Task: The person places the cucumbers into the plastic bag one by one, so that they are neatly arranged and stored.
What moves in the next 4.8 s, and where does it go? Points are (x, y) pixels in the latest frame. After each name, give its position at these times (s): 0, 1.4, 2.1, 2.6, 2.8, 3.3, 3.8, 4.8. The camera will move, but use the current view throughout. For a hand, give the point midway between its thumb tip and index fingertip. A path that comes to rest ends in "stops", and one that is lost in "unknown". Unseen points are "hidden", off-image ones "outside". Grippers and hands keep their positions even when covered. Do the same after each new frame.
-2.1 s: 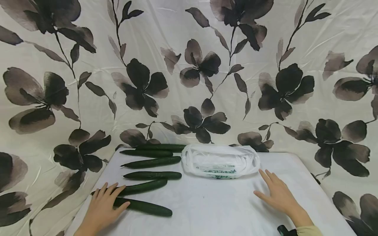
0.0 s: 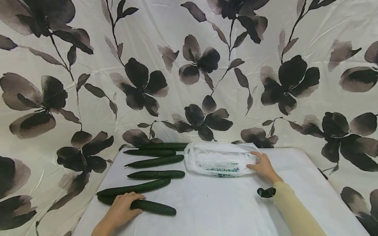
long straight cucumber: (138, 205) (162, 186) (182, 161) (194, 152) (199, 150) (211, 148) (218, 147) (214, 151)
white plastic bag: (222, 160) (218, 160) (217, 160) (216, 161) stops
left hand: (141, 203) (164, 185) (181, 161) (194, 152) (199, 150) (211, 147) (217, 146) (215, 150)

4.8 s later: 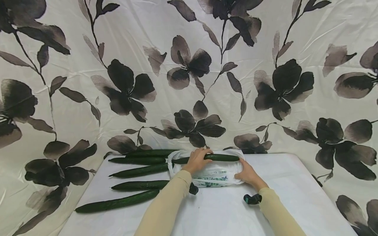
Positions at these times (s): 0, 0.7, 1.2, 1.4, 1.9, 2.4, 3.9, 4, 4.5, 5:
left hand: (207, 156) (207, 159) (205, 161) (205, 161) (199, 164) (193, 172) (149, 190) (147, 191) (133, 194) (123, 199)

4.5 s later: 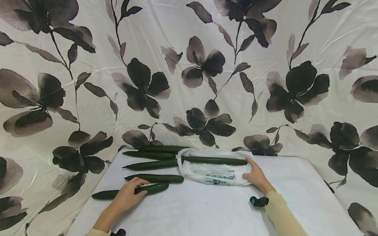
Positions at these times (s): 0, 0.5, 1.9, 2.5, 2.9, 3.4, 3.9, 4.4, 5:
long curved cucumber: (132, 192) (132, 192) (148, 179) (165, 172) (173, 170) (187, 167) (198, 165) (208, 162) (217, 161)
left hand: (145, 186) (135, 190) (153, 177) (169, 171) (176, 169) (190, 166) (200, 165) (209, 163) (218, 162)

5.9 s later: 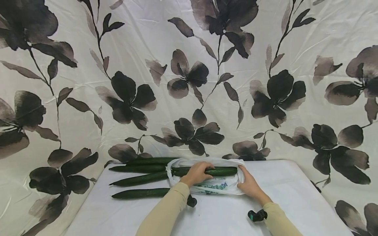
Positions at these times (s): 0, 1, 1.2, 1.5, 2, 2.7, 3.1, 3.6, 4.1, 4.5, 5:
left hand: (209, 172) (208, 175) (207, 175) (205, 174) (191, 170) (167, 174) (158, 180) (151, 186) (146, 194) (144, 196) (150, 197)

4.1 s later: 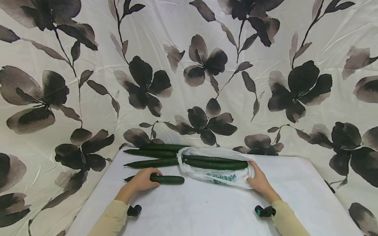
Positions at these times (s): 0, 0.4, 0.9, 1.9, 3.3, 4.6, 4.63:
short cucumber: (155, 179) (155, 180) (160, 182) (185, 172) (213, 169) (218, 170) (219, 170)
left hand: (157, 178) (156, 180) (161, 182) (186, 172) (211, 169) (218, 170) (218, 170)

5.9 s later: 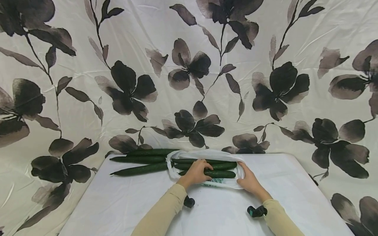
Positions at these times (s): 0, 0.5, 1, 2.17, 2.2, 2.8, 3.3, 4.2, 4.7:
left hand: (207, 174) (206, 173) (203, 170) (177, 166) (176, 166) (162, 166) (153, 165) (152, 166) (148, 165)
right hand: (233, 169) (232, 169) (231, 169) (231, 169) (231, 169) (231, 169) (231, 169) (231, 166) (231, 162)

